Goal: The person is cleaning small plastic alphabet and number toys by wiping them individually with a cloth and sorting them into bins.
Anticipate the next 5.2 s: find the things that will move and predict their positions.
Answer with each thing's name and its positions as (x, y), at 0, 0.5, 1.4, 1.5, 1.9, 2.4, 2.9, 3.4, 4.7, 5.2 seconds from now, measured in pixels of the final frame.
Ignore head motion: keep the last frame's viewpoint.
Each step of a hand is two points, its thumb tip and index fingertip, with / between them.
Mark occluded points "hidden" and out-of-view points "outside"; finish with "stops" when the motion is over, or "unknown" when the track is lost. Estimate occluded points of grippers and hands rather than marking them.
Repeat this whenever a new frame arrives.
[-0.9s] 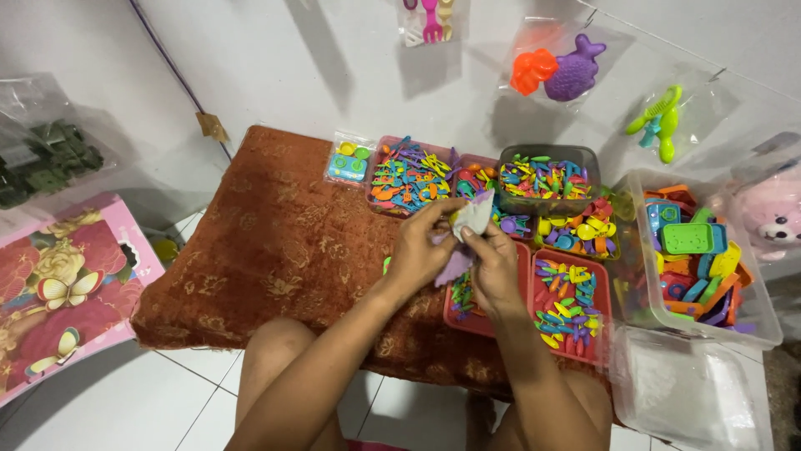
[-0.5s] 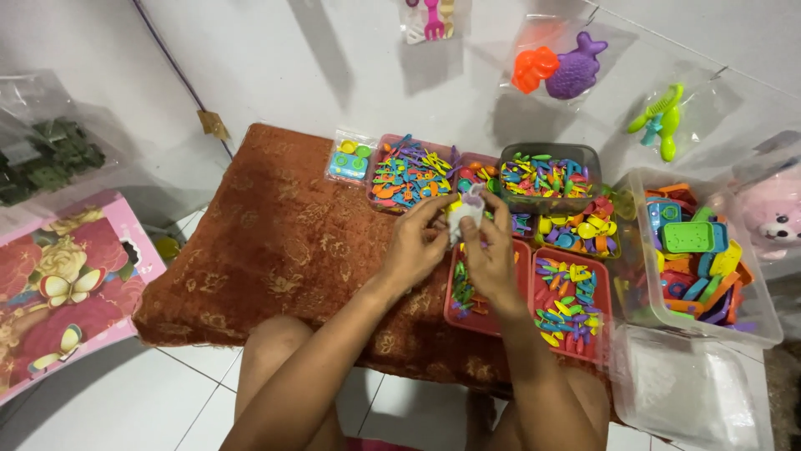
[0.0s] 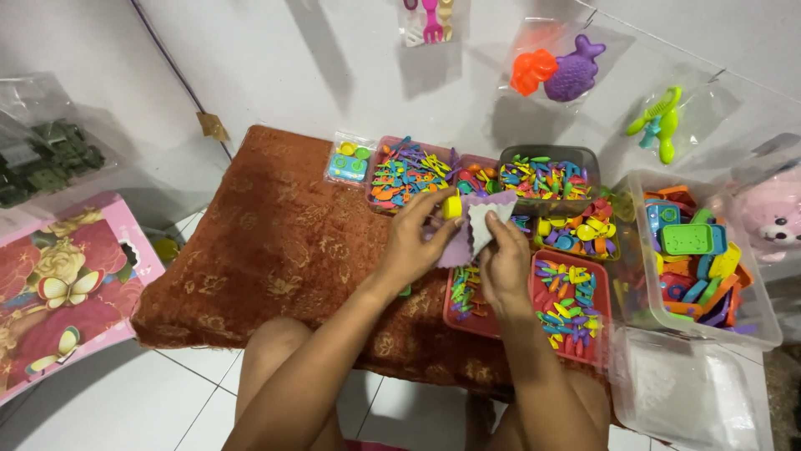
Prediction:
purple and white cloth: (477, 225) (469, 212) (447, 228) (450, 219) (459, 200) (465, 206) (465, 219) (470, 228) (477, 222) (468, 234)
small yellow plastic toy: (452, 207) (448, 207) (437, 225) (436, 219) (435, 211) (453, 212) (450, 208) (453, 217) hidden hidden
left hand: (458, 223)/(456, 192) (453, 222)/(451, 195) (443, 205)/(437, 228) (437, 200)/(428, 229) (431, 200)/(433, 201) (454, 227)/(455, 220) (446, 220)/(447, 211) (453, 232)/(458, 211) (449, 248)/(464, 210) (450, 248)/(464, 214)
right hand: (494, 214)/(484, 218) (452, 233)/(473, 204) (421, 248)/(458, 201) (429, 246)/(465, 200) (465, 228)/(464, 214) (452, 226)/(447, 207) (474, 226)/(461, 214) (461, 227)/(459, 218) (470, 237)/(474, 228) (469, 219)/(466, 221)

